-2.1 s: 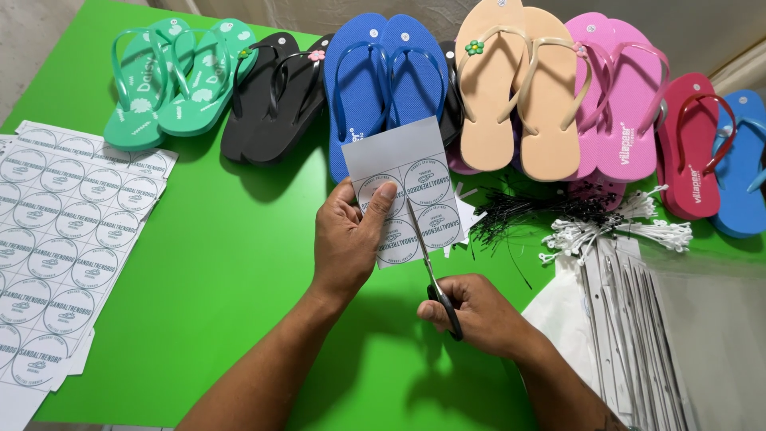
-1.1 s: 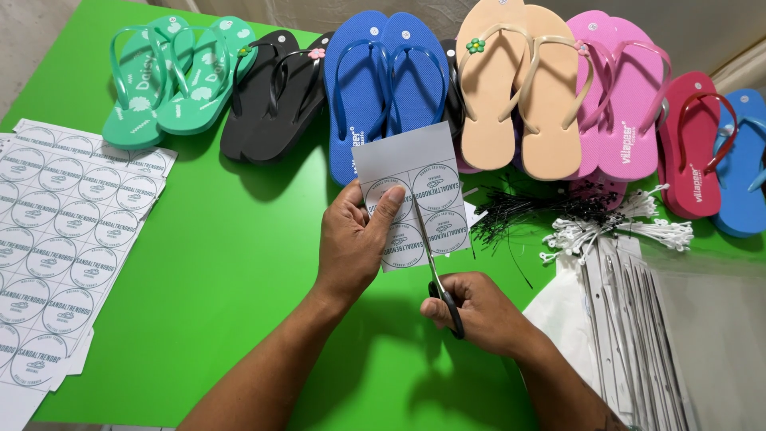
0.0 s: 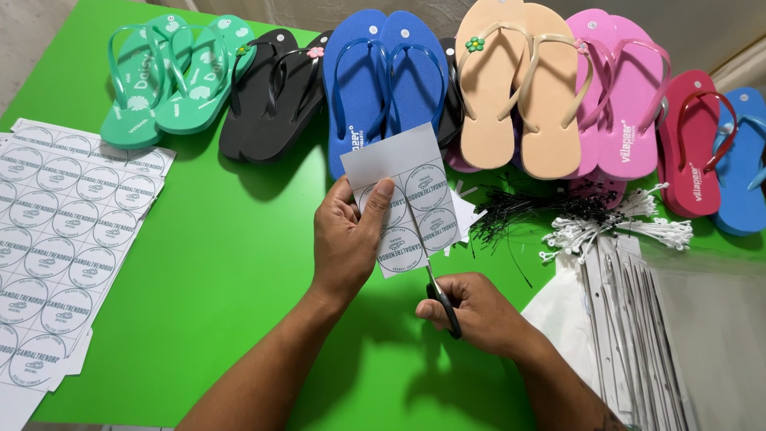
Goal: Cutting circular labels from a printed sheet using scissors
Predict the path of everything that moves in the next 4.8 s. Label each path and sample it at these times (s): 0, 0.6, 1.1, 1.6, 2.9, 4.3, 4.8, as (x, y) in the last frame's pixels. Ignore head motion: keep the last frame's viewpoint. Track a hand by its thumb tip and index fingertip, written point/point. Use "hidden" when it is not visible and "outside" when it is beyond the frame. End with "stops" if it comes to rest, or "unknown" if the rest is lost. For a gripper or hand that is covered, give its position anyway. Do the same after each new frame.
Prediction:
printed round-label paper piece: (403, 199) (411, 206) (410, 206) (411, 206) (411, 212) (421, 220) (416, 223)
left hand: (389, 186)/(390, 176) (394, 189)/(396, 183) (392, 189)/(395, 183) (395, 190)/(396, 185) (398, 193)/(399, 188) (409, 200)/(411, 197) (401, 195)/(403, 191)

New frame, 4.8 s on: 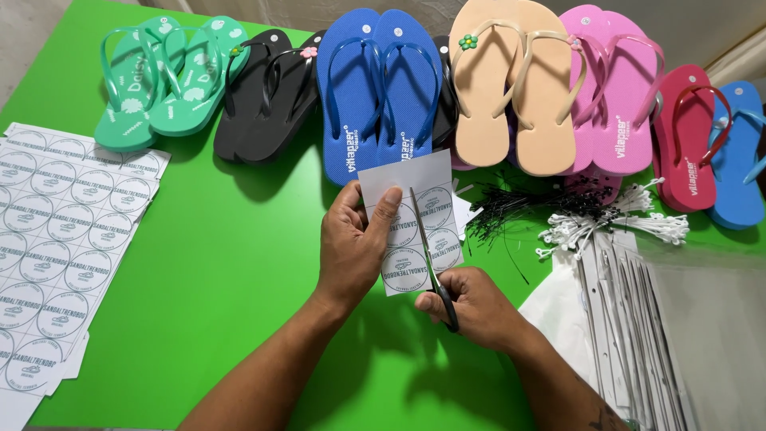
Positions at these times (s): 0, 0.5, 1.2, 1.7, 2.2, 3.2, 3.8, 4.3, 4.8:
black-handled scissors: (431, 267) (431, 266) (433, 264) (434, 263) (437, 263) (515, 241) (513, 214) (503, 217) (528, 213)
printed round-label paper piece: (410, 221) (414, 228) (419, 232) (420, 232) (427, 240) (446, 234) (476, 209) (470, 213) (454, 203)
two-label paper strip with blank end: hidden hidden hidden hidden hidden (404, 245) (301, 247) stops
left hand: (395, 193)/(397, 190) (402, 198)/(401, 204) (408, 203)/(408, 203) (414, 200)/(409, 209) (421, 206)/(417, 213) (414, 199)/(410, 199) (321, 225)/(301, 225) (440, 255)/(425, 241) (408, 198)/(408, 202)
right hand: (415, 300)/(444, 317) (415, 298)/(447, 314) (417, 296)/(438, 312) (413, 292)/(431, 315) (415, 291)/(434, 312) (452, 247)/(489, 228) (479, 222)/(509, 217) (468, 230)/(494, 223) (487, 221)/(513, 217)

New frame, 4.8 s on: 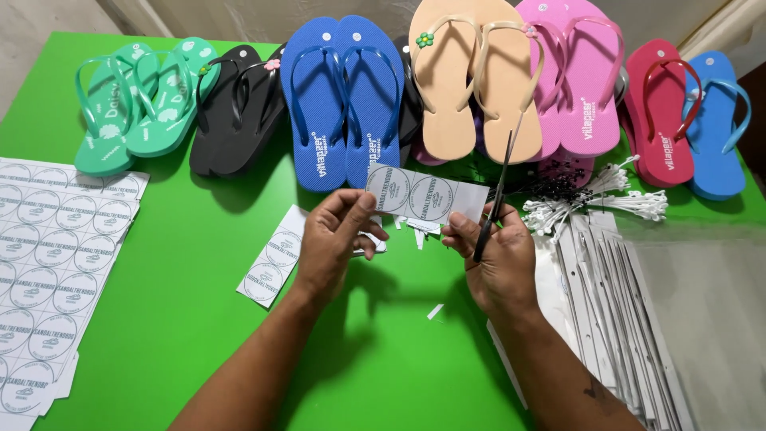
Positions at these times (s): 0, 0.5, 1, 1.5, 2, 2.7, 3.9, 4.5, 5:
black-handled scissors: (496, 201) (471, 210) (424, 247) (406, 260) (408, 256) stops
printed round-label paper piece: (421, 198) (399, 217) (339, 182) (353, 191) stops
left hand: (373, 197)/(376, 201) (411, 226)/(405, 233) (354, 190)/(350, 177) (368, 200)/(372, 188) stops
right hand: (456, 212)/(482, 207) (440, 226)/(464, 214) (417, 260)/(405, 295) (397, 291)/(402, 316) (397, 285)/(405, 313) (396, 282)/(405, 313) stops

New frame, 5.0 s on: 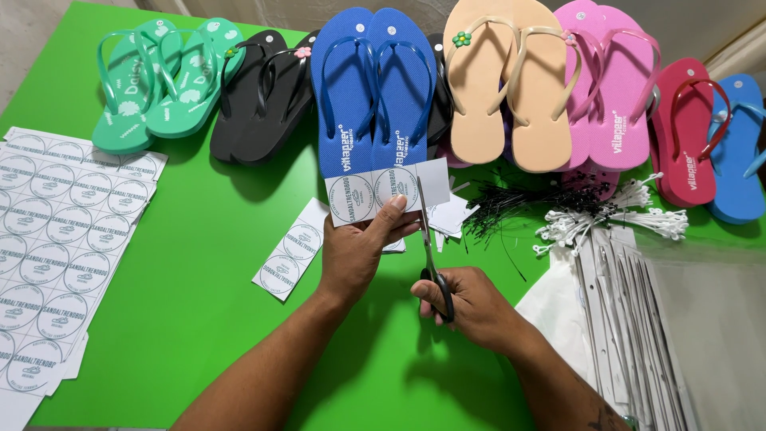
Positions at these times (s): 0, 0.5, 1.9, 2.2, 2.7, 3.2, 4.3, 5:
black-handled scissors: (429, 254) (424, 257) (425, 257) (427, 256) (426, 255) (428, 254) (462, 232) (525, 242)
printed round-label paper piece: (385, 193) (377, 197) (380, 201) (384, 203) (383, 203) (385, 205) (377, 209) (426, 202)
left hand: (402, 201)/(404, 190) (401, 196)/(404, 190) (403, 198)/(402, 190) (407, 199)/(406, 194) (406, 200)/(407, 195) (410, 205)/(409, 196) (419, 204)/(412, 198) (441, 231)/(434, 234)
right hand: (412, 283)/(424, 314) (406, 294)/(426, 315) (407, 296)/(435, 312) (410, 295)/(439, 311) (407, 294)/(436, 312) (411, 291)/(432, 310) (434, 247)/(433, 280) (452, 239)/(482, 227)

